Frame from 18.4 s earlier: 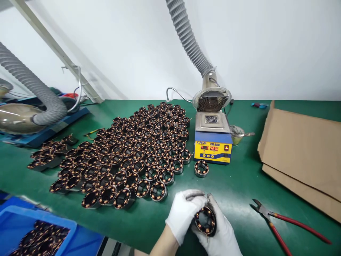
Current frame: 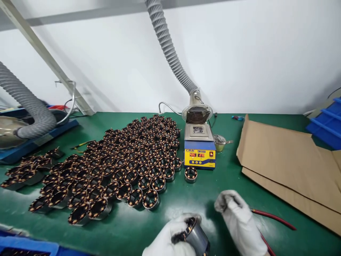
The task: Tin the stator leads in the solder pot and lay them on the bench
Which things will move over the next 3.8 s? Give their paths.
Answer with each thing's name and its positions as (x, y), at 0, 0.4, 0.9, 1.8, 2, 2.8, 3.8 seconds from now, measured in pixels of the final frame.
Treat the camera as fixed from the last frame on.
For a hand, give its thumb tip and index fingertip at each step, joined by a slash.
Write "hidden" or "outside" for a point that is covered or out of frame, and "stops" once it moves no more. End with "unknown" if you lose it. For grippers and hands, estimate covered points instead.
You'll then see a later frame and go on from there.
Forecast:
right hand: (225, 201)/(222, 197) (204, 212)/(193, 212) (202, 214)/(189, 212) (206, 210)/(191, 219) (204, 212)/(190, 213) (185, 228)/(192, 222) (185, 228)/(193, 224)

